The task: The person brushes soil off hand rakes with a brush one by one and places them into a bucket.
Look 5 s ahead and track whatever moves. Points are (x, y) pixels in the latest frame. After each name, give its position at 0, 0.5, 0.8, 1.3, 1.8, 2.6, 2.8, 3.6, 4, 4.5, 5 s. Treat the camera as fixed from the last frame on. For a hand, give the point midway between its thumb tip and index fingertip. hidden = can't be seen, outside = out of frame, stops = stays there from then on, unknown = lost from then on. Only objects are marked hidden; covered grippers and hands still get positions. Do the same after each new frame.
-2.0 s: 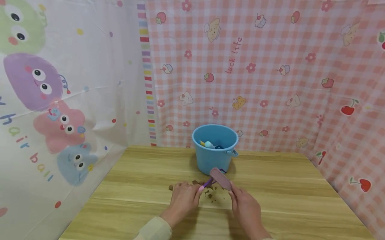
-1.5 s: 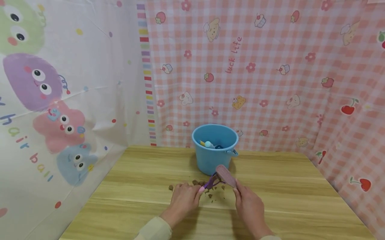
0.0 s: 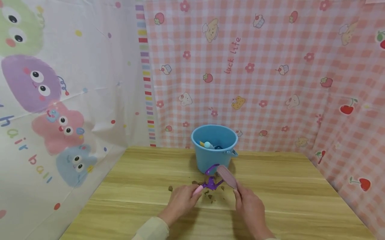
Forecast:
pink cleaning brush: (230, 180) (228, 184) (234, 184) (220, 183) (224, 184) (225, 190) (225, 189) (227, 190) (220, 194) (224, 190) (220, 193)
right hand: (232, 183) (232, 187) (237, 187) (224, 185) (227, 187) (228, 192) (227, 190) (228, 191) (224, 194) (227, 192) (224, 194)

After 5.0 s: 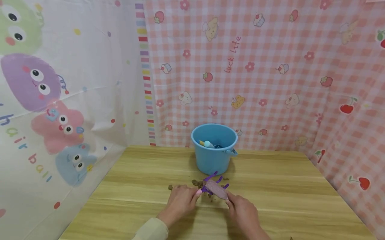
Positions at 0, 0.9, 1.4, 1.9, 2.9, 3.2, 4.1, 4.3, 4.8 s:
pink cleaning brush: (220, 192) (224, 190) (220, 190) (220, 189) (221, 189) (229, 190) (223, 189) (223, 189) (229, 188)
right hand: (223, 193) (228, 190) (222, 191) (224, 191) (225, 190) (231, 192) (226, 190) (227, 190) (232, 190)

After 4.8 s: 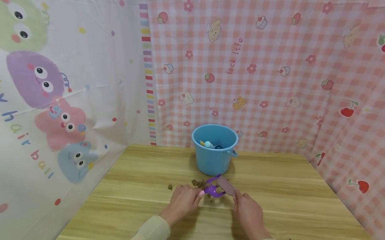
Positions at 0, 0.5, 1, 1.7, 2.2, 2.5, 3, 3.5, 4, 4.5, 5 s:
pink cleaning brush: (229, 189) (225, 187) (229, 187) (227, 186) (233, 182) (222, 184) (221, 187) (227, 188) (219, 188) (223, 189) (220, 188)
right hand: (232, 190) (228, 189) (233, 188) (231, 187) (234, 186) (226, 187) (225, 189) (229, 189) (222, 191) (226, 191) (223, 190)

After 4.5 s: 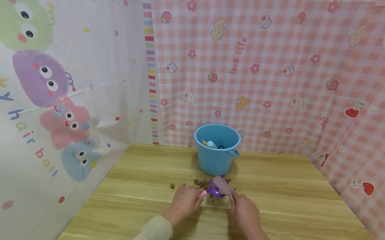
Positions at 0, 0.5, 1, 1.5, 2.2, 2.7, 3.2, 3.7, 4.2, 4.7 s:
purple hand rake with pink handle: (210, 191) (209, 190) (209, 191) (209, 190) (210, 190) (206, 188) (206, 188) (202, 179) (207, 134) hidden
pink cleaning brush: (225, 189) (222, 188) (223, 190) (224, 189) (222, 187) (222, 189) (222, 190) (246, 178) (261, 181) hidden
left hand: (201, 194) (200, 193) (200, 193) (200, 194) (199, 194) (197, 193) (194, 193) (193, 183) (200, 137) unknown

